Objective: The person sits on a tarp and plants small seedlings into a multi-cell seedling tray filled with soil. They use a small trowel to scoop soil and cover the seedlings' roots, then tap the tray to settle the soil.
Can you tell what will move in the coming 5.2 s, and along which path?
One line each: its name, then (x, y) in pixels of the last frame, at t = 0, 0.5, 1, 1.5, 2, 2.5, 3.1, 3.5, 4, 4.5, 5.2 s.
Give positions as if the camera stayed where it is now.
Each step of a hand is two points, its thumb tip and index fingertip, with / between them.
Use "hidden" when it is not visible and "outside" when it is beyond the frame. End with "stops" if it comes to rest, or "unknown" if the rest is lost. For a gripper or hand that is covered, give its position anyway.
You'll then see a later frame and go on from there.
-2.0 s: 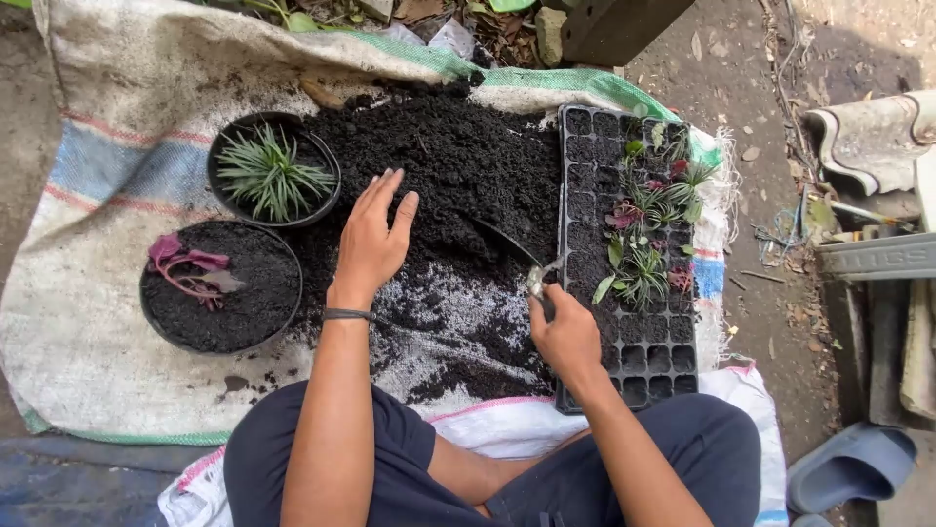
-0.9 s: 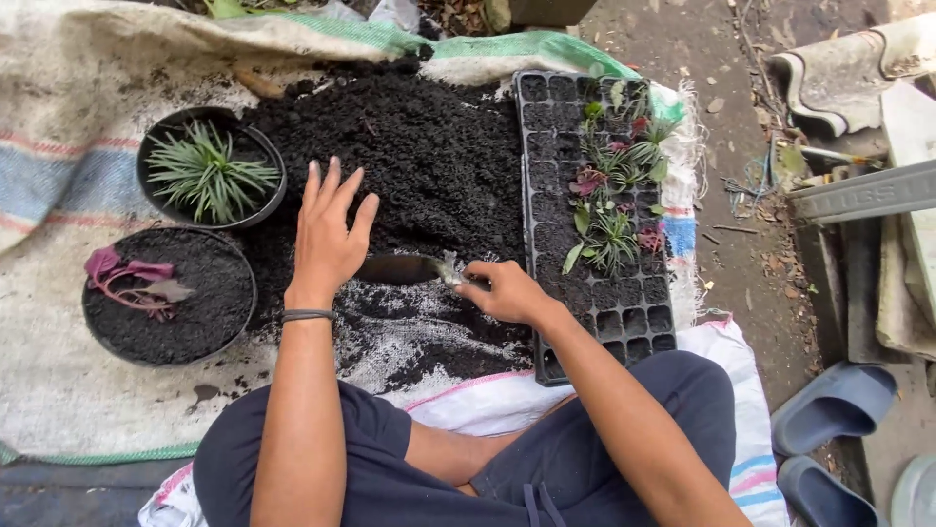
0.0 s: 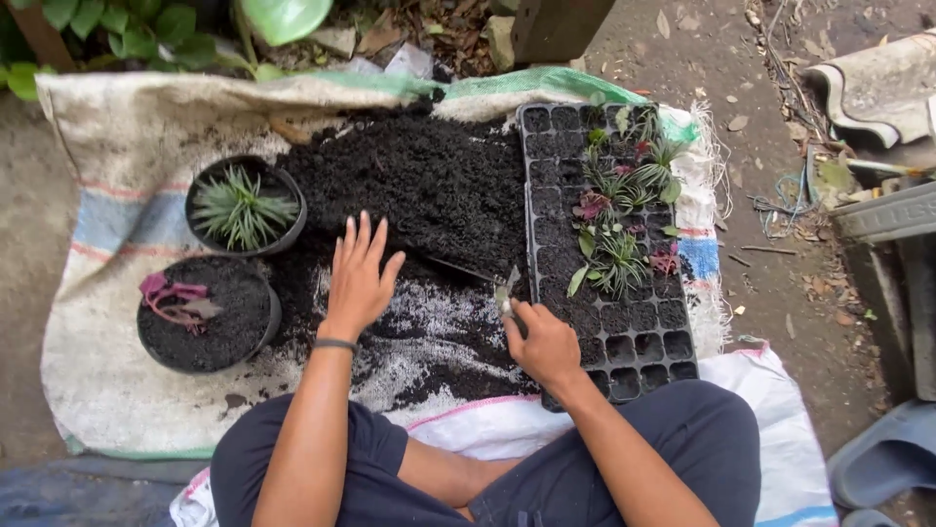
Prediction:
metal garden trowel: (490, 283) (481, 267) (478, 263) (482, 258) (484, 261) (487, 259) (475, 264) (438, 164) (367, 165) (378, 164) (378, 164)
black multi-cell seedling tray: (605, 249) (605, 249) (605, 249) (605, 249) (605, 249) (605, 249) (605, 249) (605, 249) (605, 249) (572, 235) (565, 222)
left hand: (401, 250)/(383, 220) (401, 284)/(381, 252) (405, 296)/(390, 269) (434, 269)/(412, 239) (451, 269)/(435, 240) (499, 273)/(492, 257) (486, 286)/(496, 273) (441, 160)/(462, 147) (425, 179)/(434, 162) (494, 217)/(472, 208) (493, 163)/(475, 162)
right hand: (507, 320)/(512, 306) (487, 297)/(492, 290) (481, 294)/(484, 285) (492, 287)/(493, 279) (493, 290)/(493, 284) (503, 283)/(505, 262) (555, 253)/(559, 241) (541, 240)/(541, 232) (523, 250)/(527, 229) (646, 254)/(658, 249) (632, 243)/(635, 247)

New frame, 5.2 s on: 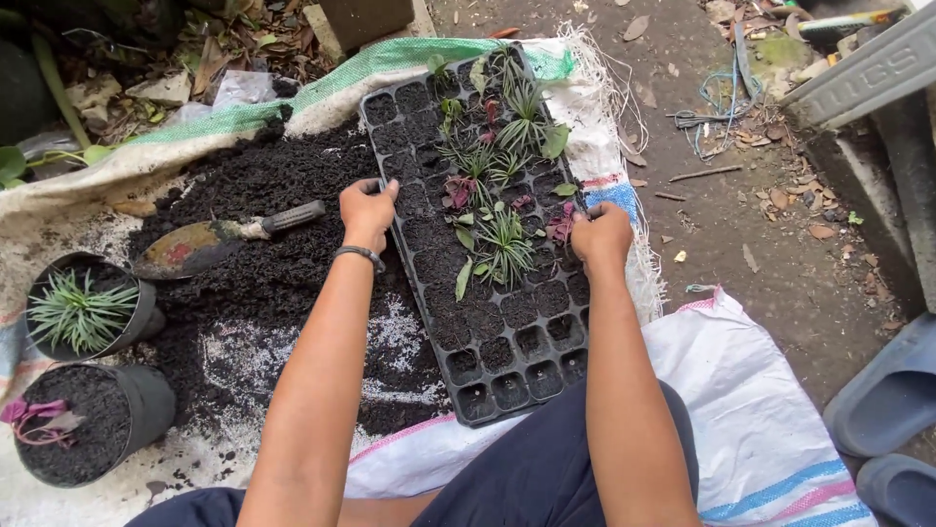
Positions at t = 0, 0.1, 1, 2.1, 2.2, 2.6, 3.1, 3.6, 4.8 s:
black multi-cell seedling tray: (480, 227) (480, 221) (490, 218) (450, 268) (439, 295) (415, 351) (418, 353) (432, 349) (427, 362)
left hand: (392, 183)/(377, 185) (392, 181)/(379, 181) (375, 143)/(372, 155) (304, 309)/(301, 317) (315, 407)/(312, 407) (326, 490)/(328, 481) (317, 476)/(323, 438) (260, 392)/(252, 386) (273, 364)/(264, 343)
right hand: (579, 218)/(586, 221) (583, 214)/(590, 216) (589, 211)/(592, 211) (531, 190)/(532, 180) (491, 204)/(486, 191) (413, 263)/(402, 259) (403, 257)/(401, 243) (579, 255)/(607, 226) (473, 356)/(469, 331)

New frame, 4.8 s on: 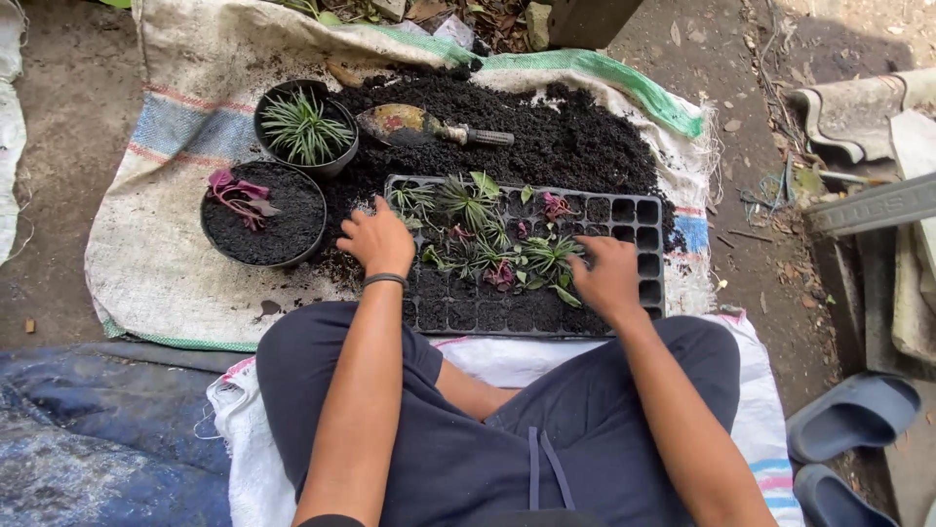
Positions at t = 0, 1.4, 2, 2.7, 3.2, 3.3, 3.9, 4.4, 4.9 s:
small spiky green seedling: (484, 259) hidden hidden (477, 249) (487, 243) (485, 245) (472, 255) (334, 268) hidden
left hand: (388, 218)/(379, 200) (479, 278)/(478, 267) (475, 261)/(474, 248) (472, 264)/(475, 253) (483, 248)/(479, 245) (481, 249)/(481, 242) (476, 260)/(477, 245) (327, 278)/(319, 260) (381, 262)/(378, 251)
right hand: (572, 258)/(578, 238) (480, 267)/(477, 248) (483, 255)/(483, 246) (491, 250)/(486, 242) (510, 247)/(496, 226) (506, 248)/(494, 228) (491, 261)/(480, 241) (388, 274)/(377, 251) (469, 274)/(460, 260)

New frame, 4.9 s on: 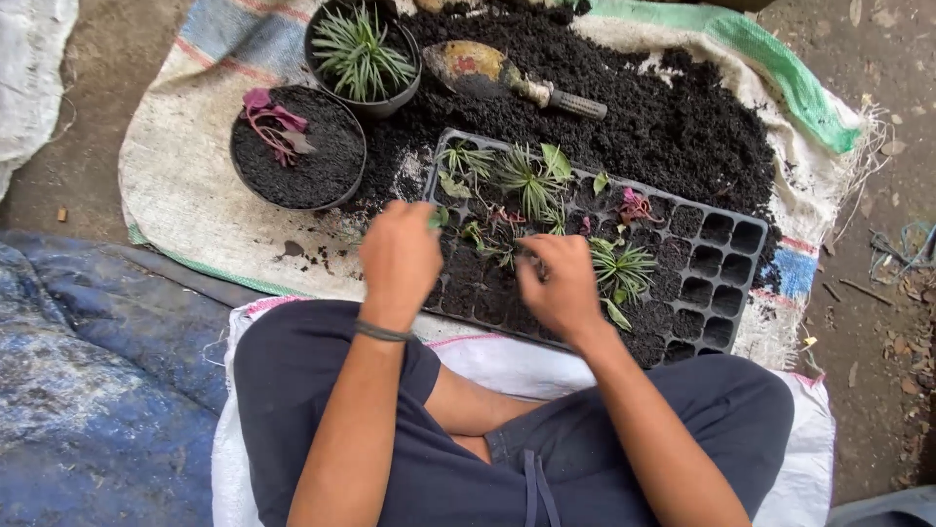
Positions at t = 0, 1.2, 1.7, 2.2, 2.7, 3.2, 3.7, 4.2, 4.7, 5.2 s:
small spiky green seedling: (505, 252) (514, 240) (499, 258) (375, 221) (367, 238) (367, 238) (367, 238) (367, 238) hidden hidden
round-leaf green seedling: (440, 217) (440, 217) (440, 217) (445, 212) (449, 208) (453, 204) (459, 205) (452, 205) (362, 203) (398, 226)
left hand: (428, 227)/(429, 213) (500, 239)/(511, 227) (485, 250)/(494, 235) (363, 237)/(364, 241) (436, 233)/(432, 214) (450, 218)/(444, 201) (451, 216)/(452, 200) (452, 223)/(447, 198) (358, 217)/(350, 195) (349, 231)/(353, 220)
right hand: (522, 261)/(515, 244) (532, 250)/(525, 239) (507, 255)/(502, 249) (385, 240)/(376, 232) (501, 243)/(496, 232) (486, 248)/(484, 236) stops

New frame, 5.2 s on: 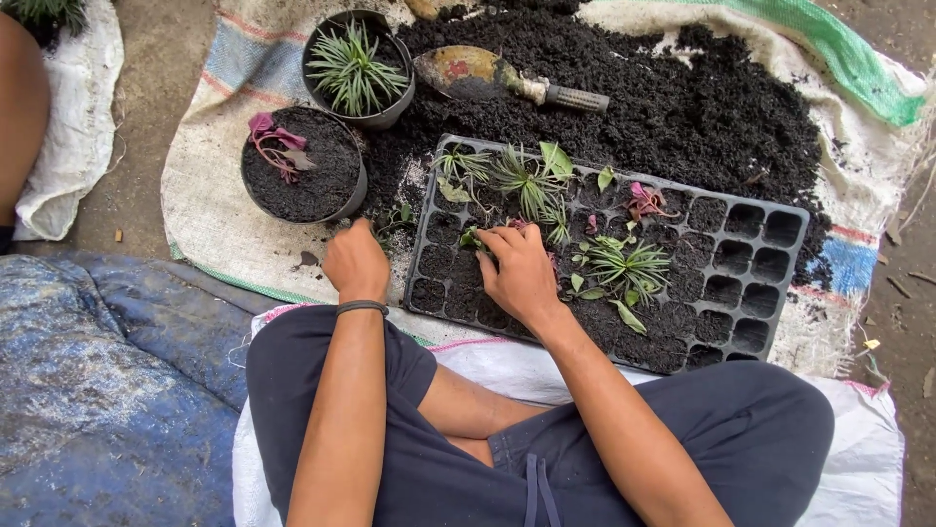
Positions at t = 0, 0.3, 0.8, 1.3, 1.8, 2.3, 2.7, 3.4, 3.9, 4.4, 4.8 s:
small yellow-green leafy seedling: (469, 236) (468, 236) (469, 236) (457, 227) (413, 233) (369, 239) (369, 239) (369, 239) (369, 239) (369, 239) hidden
small spiky green seedling: (462, 164) (462, 164) (462, 164) (462, 164) (462, 164) (461, 164) (457, 145) (397, 206) (358, 245) stops
left hand: (362, 240)/(366, 230) (403, 230)/(400, 213) (386, 234)/(386, 224) (362, 257)/(362, 242) (385, 216)/(382, 203) (457, 180)/(459, 144) (441, 169)/(441, 142) (345, 247)/(341, 229) (479, 232)/(474, 218) (496, 208)/(492, 203) (470, 219)/(467, 213)
right hand: (481, 253)/(478, 234) (485, 249)/(480, 228) (481, 247)/(483, 237) (458, 240)/(459, 233) (426, 259)/(430, 242) (508, 281)/(509, 268) (517, 260)/(517, 250) (513, 277)/(511, 262) (511, 268)/(512, 253) stops

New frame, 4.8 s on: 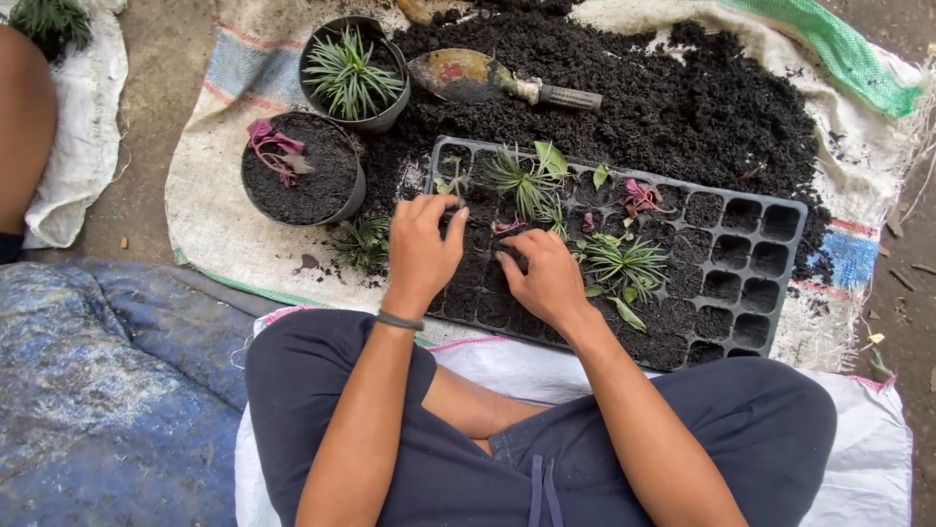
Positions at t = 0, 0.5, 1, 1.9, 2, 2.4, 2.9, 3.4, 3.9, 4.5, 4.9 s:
large spiky green seedling: (524, 179) (524, 179) (526, 174) (410, 226) (412, 221) (429, 193) (408, 196) (413, 187) (412, 174) (382, 230) (342, 243)
left hand: (462, 210)/(459, 205) (408, 240)/(375, 221) (512, 192)/(506, 183) (383, 236)/(382, 232) (388, 241)/(385, 237) (463, 226)/(456, 196) (430, 219)/(425, 215) (428, 224)/(419, 215) (434, 204)/(432, 201) (366, 243)/(367, 246) (411, 247)/(409, 238)
right hand: (504, 257)/(503, 245) (512, 244)/(513, 232) (547, 218)/(549, 211) (538, 233)/(542, 219) (540, 238)/(539, 223) (526, 256)/(526, 241) (523, 247)/(522, 235) (522, 246)/(523, 233) (526, 245)/(528, 233) (527, 244)/(528, 231) (574, 225)/(581, 210)

